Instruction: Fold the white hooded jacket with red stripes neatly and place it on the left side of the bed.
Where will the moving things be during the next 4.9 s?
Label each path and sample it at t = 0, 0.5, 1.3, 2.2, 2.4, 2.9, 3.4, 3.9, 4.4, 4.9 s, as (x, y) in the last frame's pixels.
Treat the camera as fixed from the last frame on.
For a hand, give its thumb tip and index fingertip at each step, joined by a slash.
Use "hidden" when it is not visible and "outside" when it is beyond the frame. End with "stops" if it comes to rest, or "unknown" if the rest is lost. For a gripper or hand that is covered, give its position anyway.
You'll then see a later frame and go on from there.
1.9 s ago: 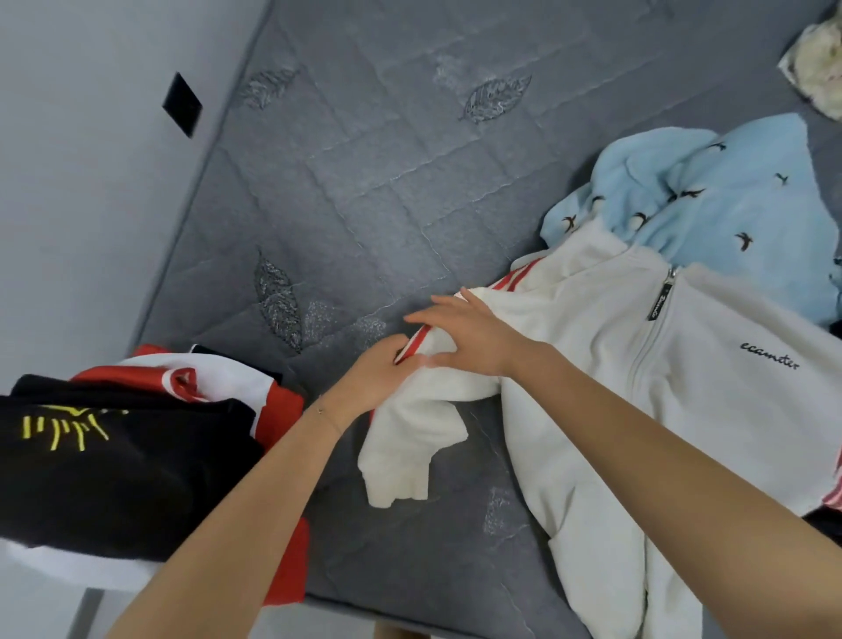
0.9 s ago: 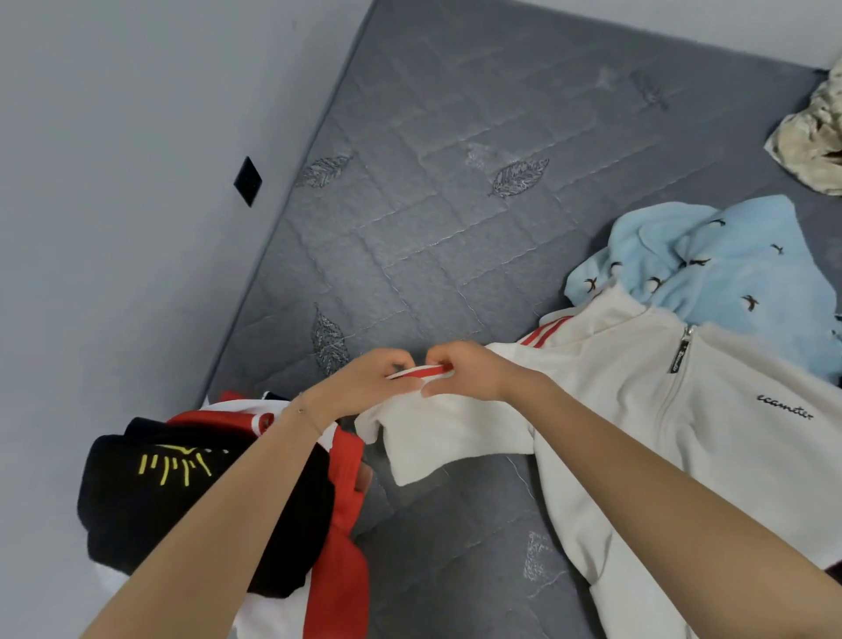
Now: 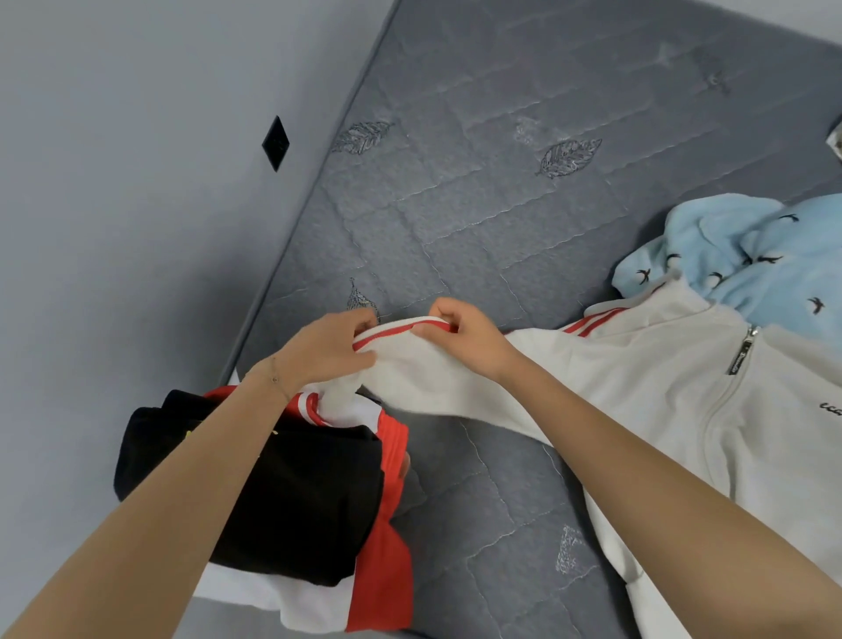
white hooded jacket with red stripes: (717, 448) (702, 428) (715, 444) (691, 449) (691, 449) (689, 460) (699, 478) (716, 490) (713, 484) (726, 493)
left hand: (374, 355)/(370, 346) (323, 303)/(331, 310) (442, 340)/(437, 304) (647, 563)/(628, 509) (642, 577)/(599, 522) (633, 575)/(637, 566) (643, 598)/(637, 573) outside/(672, 615) outside outside
right hand: (413, 329)/(439, 333) (410, 311)/(419, 318) (494, 360)/(512, 322) (695, 593)/(717, 542) (696, 621)/(721, 573) outside/(749, 614) outside outside outside outside

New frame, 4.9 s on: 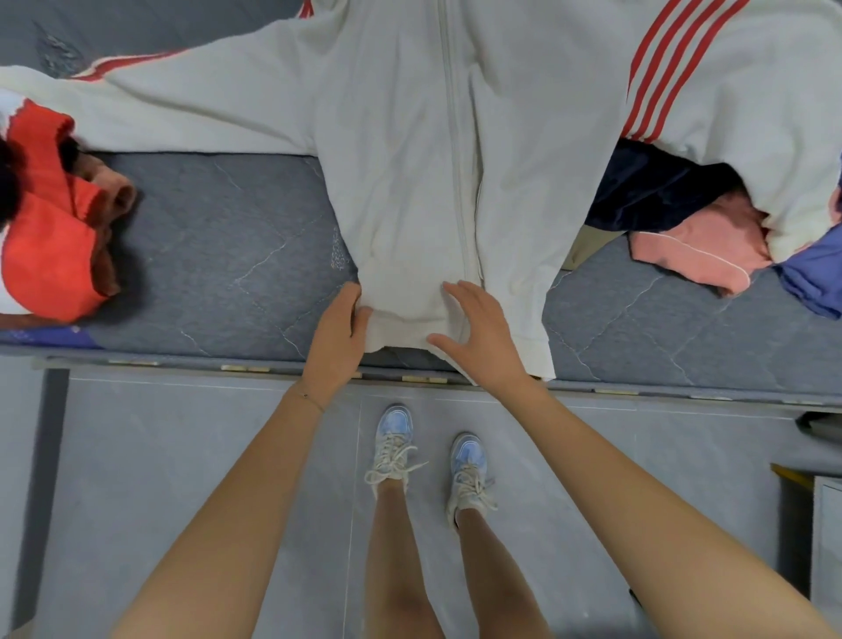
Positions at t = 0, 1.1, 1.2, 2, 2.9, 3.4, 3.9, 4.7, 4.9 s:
white hooded jacket with red stripes: (458, 119) (442, 122) (439, 123) (435, 148) (442, 158) (457, 153) (449, 157) (464, 152) (464, 152)
left hand: (362, 305)/(367, 307) (317, 317)/(316, 328) (307, 308)/(309, 316) (351, 363)/(320, 320) (496, 334)/(481, 293) (556, 337)/(536, 294) (521, 302)/(500, 263) (346, 194)/(319, 158) (271, 145)/(242, 108)
right hand: (427, 335)/(447, 286) (353, 360)/(361, 299) (354, 358)/(360, 293) (379, 361)/(394, 313) (557, 312)/(558, 322) (630, 310)/(640, 322) (583, 294)/(609, 252) (380, 177)/(398, 120) (306, 133)/(325, 76)

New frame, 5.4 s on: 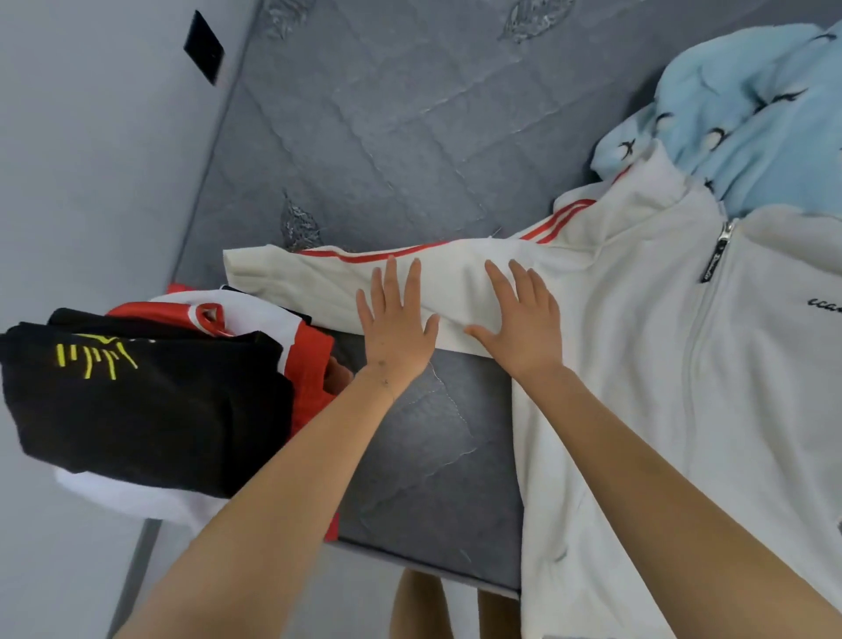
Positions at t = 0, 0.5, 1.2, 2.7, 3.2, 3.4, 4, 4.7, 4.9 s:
white hooded jacket with red stripes: (697, 408) (697, 408) (678, 389) (704, 415) (683, 421) (695, 426) (722, 404) stops
left hand: (433, 310)/(410, 259) (369, 255)/(358, 197) (251, 264)/(252, 265) (741, 366)/(723, 300) (727, 389)/(744, 344) (736, 386)/(743, 340) outside outside outside
right hand: (468, 321)/(495, 262) (432, 269)/(454, 213) (381, 290)/(397, 231) (839, 328)/outside outside/(834, 361) (833, 364)/outside outside outside outside

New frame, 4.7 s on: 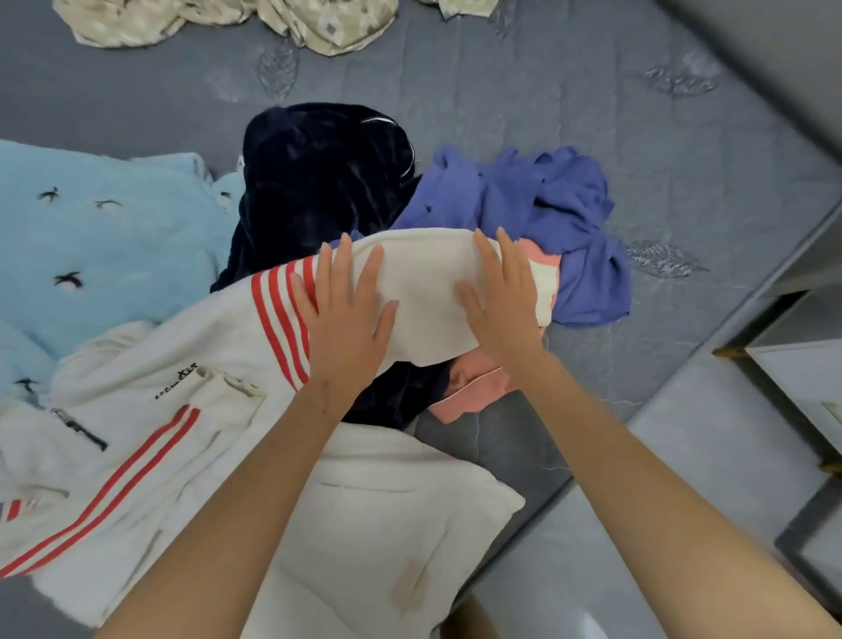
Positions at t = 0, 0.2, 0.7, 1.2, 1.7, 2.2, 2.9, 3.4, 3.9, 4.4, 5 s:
white hooded jacket with red stripes: (217, 481) (217, 481) (251, 477) (257, 472) (254, 500) (267, 487) (263, 489) (264, 485) (272, 492) (274, 492) (279, 494)
left hand: (388, 295)/(369, 248) (395, 260)/(380, 228) (333, 232)/(344, 243) (268, 283)/(268, 282) (163, 398)/(173, 373) (64, 502)/(74, 500) outside outside outside/(1, 481) outside outside/(10, 492)
right hand: (462, 281)/(482, 237) (469, 267)/(478, 223) (441, 292)/(473, 300) (306, 315)/(343, 332) (154, 394)/(136, 403) (123, 461)/(114, 411) (61, 449)/(45, 411) (76, 363)/(133, 344) (90, 414)/(121, 433) (97, 407)/(127, 431) (100, 443)/(140, 429)

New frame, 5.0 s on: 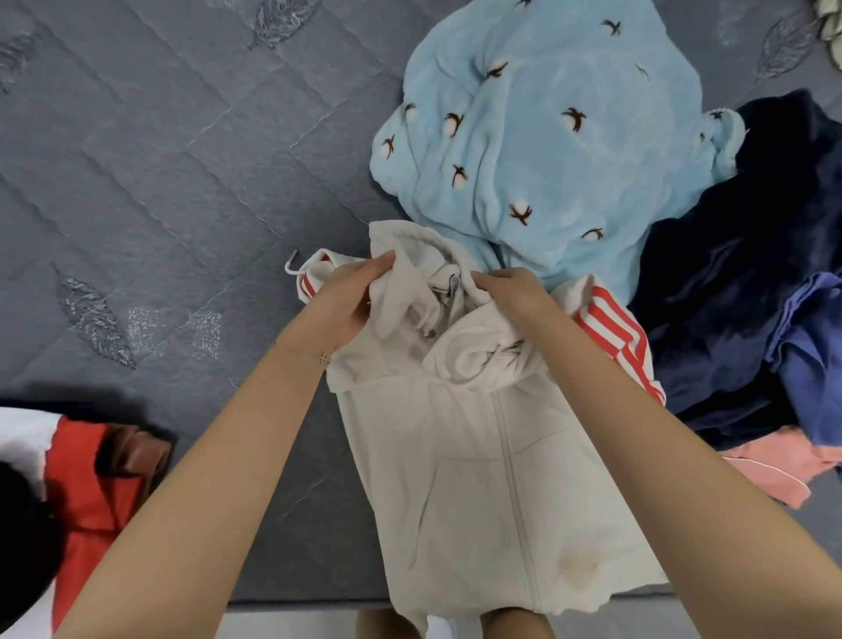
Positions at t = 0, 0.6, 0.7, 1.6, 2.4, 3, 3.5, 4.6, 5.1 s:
white hooded jacket with red stripes: (489, 402) (492, 386) (495, 384) (494, 371) (499, 367) (493, 380) (497, 386) (504, 361) (488, 359)
left hand: (396, 253)/(415, 260) (368, 202)/(385, 206) (368, 164)/(381, 176) (376, 75)/(429, 86) (411, 43)/(424, 24) (474, 173)/(432, 105) (539, 326)/(534, 281) (414, 116)/(376, 60) (381, 112)/(383, 105)
right hand: (471, 270)/(480, 278) (511, 194)/(514, 219) (529, 159)/(523, 176) (529, 185)/(533, 173) (518, 173)/(557, 137) (550, 175)/(566, 164) (575, 287)/(599, 283) (521, 161)/(549, 120) (497, 143)/(487, 132)

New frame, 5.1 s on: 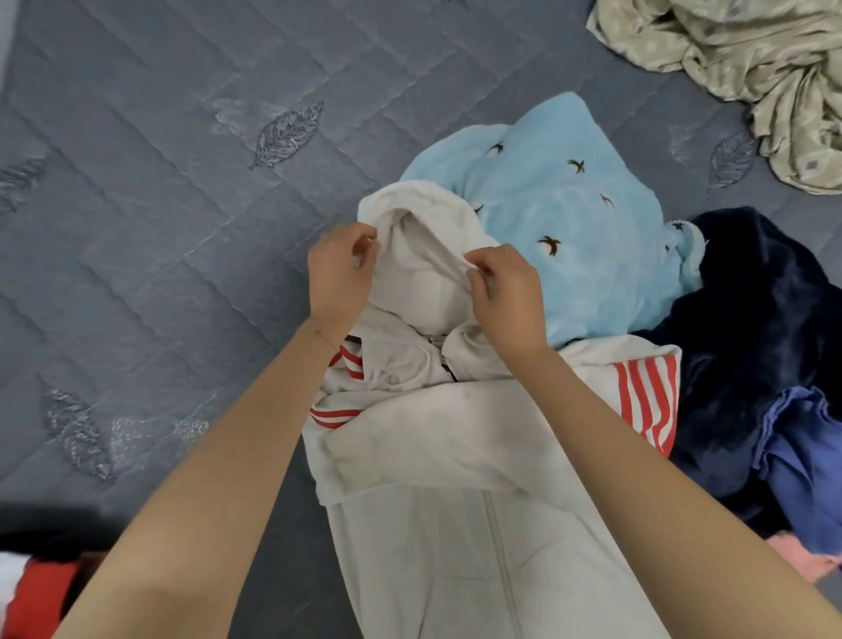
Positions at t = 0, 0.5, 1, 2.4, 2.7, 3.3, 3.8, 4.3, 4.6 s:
white hooded jacket with red stripes: (480, 474) (483, 481) (479, 484) (495, 529) (497, 521) (497, 521) (495, 526) (504, 545) (498, 517)
left hand: (372, 243)/(374, 236) (368, 361)/(373, 368) (388, 294)/(346, 250) (484, 585)/(458, 522) outside/(459, 604) outside outside outside outside/(410, 614)
right hand: (480, 273)/(470, 262) (468, 307)/(465, 290) (417, 309)/(439, 294) (487, 566)/(496, 496) outside/(540, 577) outside/(631, 615) outside/(690, 618) outside (570, 610)/(556, 581)

